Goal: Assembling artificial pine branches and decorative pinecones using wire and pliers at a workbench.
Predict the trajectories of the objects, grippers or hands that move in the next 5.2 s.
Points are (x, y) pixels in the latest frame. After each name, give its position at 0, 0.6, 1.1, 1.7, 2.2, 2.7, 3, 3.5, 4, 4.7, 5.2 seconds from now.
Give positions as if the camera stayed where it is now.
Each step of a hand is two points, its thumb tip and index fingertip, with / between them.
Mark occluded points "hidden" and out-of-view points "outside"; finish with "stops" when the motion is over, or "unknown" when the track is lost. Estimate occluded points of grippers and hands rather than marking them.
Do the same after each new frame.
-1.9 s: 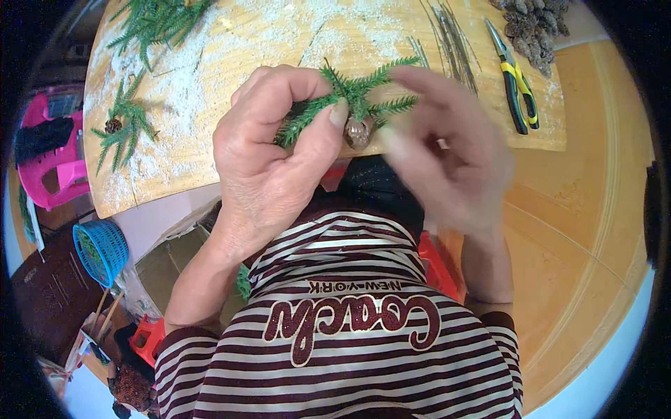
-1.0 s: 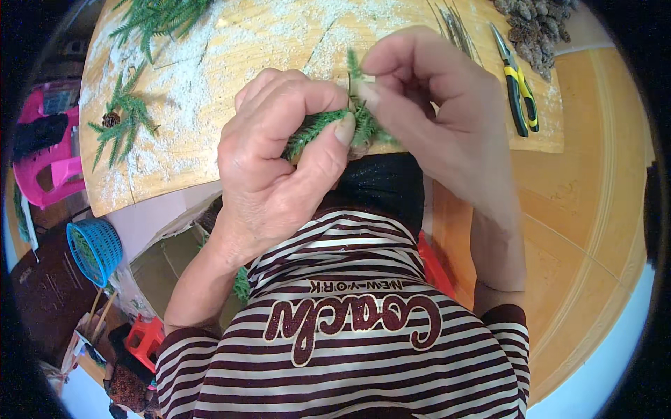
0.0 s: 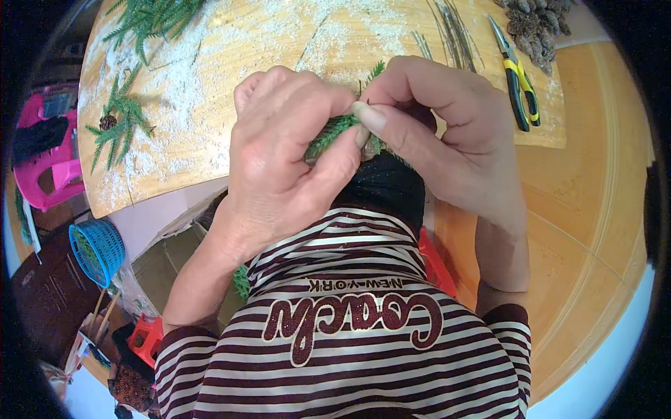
green pine sprig bundle with pinecone: (353, 128) (358, 135) (359, 135) (356, 138) (352, 151) (341, 162) (343, 170) (344, 182) (339, 186) (337, 188) (333, 186)
left hand: (350, 133)/(352, 114) (343, 127)/(341, 111) (343, 128)/(337, 116) (342, 132)/(338, 116) (342, 127)/(347, 118) (328, 137)/(337, 123) (334, 147)/(347, 127) (335, 160)/(358, 141) (341, 157)/(369, 118) (330, 170)/(340, 164) (327, 167)/(335, 161)
right hand: (372, 117)/(376, 120) (370, 107)/(360, 98) (363, 100)/(361, 98) (370, 99)/(370, 93) (376, 125)/(372, 114) (381, 148)/(359, 104) (367, 147)/(347, 97) (367, 157)/(353, 124) (366, 176)/(359, 153) (360, 174)/(360, 156) (358, 173)/(355, 156)

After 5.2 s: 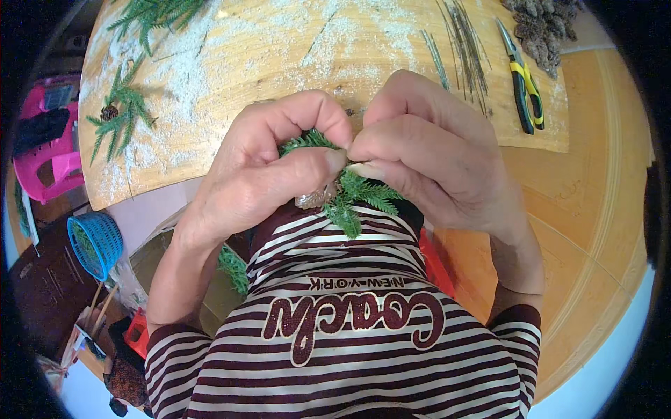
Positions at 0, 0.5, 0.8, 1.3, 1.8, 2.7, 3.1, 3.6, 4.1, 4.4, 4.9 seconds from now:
green pine sprig bundle with pinecone: (339, 182) (338, 181) (338, 178) (340, 176) (344, 177) (345, 172) (342, 169) (347, 168) (347, 169) (349, 171) (359, 169)
left hand: (333, 162)/(342, 157) (337, 155)/(347, 139) (333, 155)/(345, 129) (331, 151)/(337, 131) (334, 153)/(340, 127) (344, 141)/(347, 124) (344, 136)/(348, 126) (350, 135)/(350, 125) (348, 132)/(352, 125) (351, 136)/(354, 125) (361, 147)/(363, 132)
right hand: (365, 170)/(362, 152) (363, 168)/(367, 147) (361, 159)/(372, 143) (363, 149)/(373, 144) (365, 145)/(378, 146) (371, 141)/(380, 140) (367, 138)/(377, 140) (370, 135)/(375, 137) (374, 133)/(376, 136) (375, 136)/(381, 139) (380, 127)/(384, 133)

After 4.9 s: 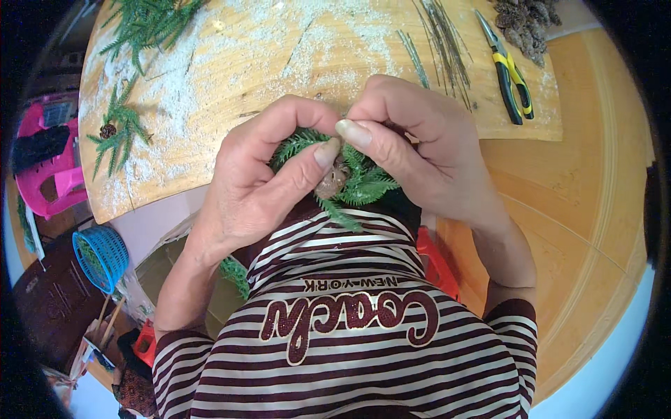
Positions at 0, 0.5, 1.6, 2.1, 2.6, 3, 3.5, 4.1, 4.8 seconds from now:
green pine sprig bundle with pinecone: (335, 172) (331, 176) (339, 189) (334, 193) (325, 209) (319, 227) (330, 232) (359, 183) (348, 194)
left hand: (335, 151)/(338, 136) (328, 150)/(332, 139) (338, 164)/(339, 154) (335, 166)/(334, 163) (330, 177)/(335, 171) (341, 192)/(355, 179) (352, 209)/(364, 193) (337, 171)/(345, 152) (341, 187)/(350, 167)
right hand: (352, 130)/(358, 135) (349, 140)/(361, 141) (357, 147)/(369, 150) (361, 160)/(367, 156) (365, 180)/(366, 173) (372, 213)/(360, 201) (390, 216)/(377, 206) (377, 158)/(389, 158) (384, 185)/(379, 161)

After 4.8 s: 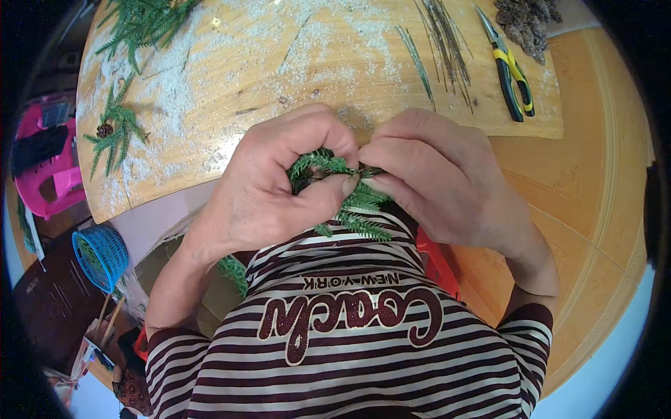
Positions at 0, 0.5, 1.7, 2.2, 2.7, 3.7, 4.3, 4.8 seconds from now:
green pine sprig bundle with pinecone: (345, 193) (351, 186) (346, 215) (346, 216) (351, 211) (361, 192) (362, 187) (364, 184)
left hand: (338, 185)/(346, 165) (343, 179)/(351, 159) (350, 204)/(366, 187) (347, 209)/(363, 196) (345, 207)/(358, 194) (339, 186)/(354, 170) (342, 183)/(358, 166) (347, 180)/(362, 159)
right hand: (382, 183)/(376, 158) (377, 176)/(398, 170) (403, 201)/(378, 194) (410, 212)/(390, 199) (403, 211)/(393, 192) (385, 179)/(392, 180) (388, 176)/(392, 171) (386, 172)/(400, 176)

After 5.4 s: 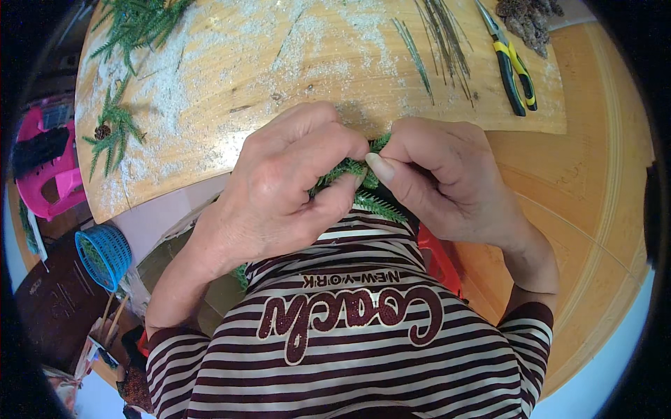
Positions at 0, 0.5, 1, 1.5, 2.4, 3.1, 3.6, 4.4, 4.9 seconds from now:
green pine sprig bundle with pinecone: (361, 180) (361, 179) (363, 180) (365, 182) (361, 188) (351, 188) stops

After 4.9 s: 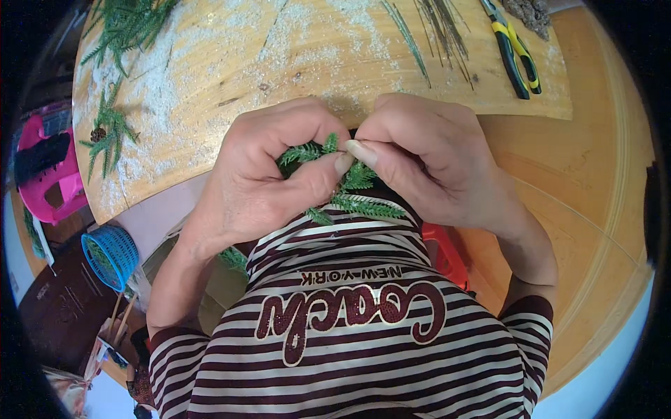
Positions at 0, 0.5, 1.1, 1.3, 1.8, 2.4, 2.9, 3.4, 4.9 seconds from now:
green pine sprig bundle with pinecone: (342, 180) (346, 179) (347, 174) (341, 175) (333, 172) (328, 173) (316, 167) (314, 145) (302, 150)
left hand: (342, 160)/(346, 152) (344, 163)/(344, 151) (342, 153)/(348, 144) (344, 156)/(348, 147) (340, 142)/(340, 145) (332, 143)/(331, 152) (318, 113)/(323, 118) (307, 96)/(314, 94) (303, 109)/(306, 112)
right hand: (365, 146)/(373, 148) (366, 144)/(372, 145) (380, 123)/(386, 131) (365, 132)/(372, 136) (353, 123)/(366, 123) (356, 123)/(367, 117) (350, 116)/(351, 110) (349, 118)/(355, 117) (339, 117)/(323, 101)

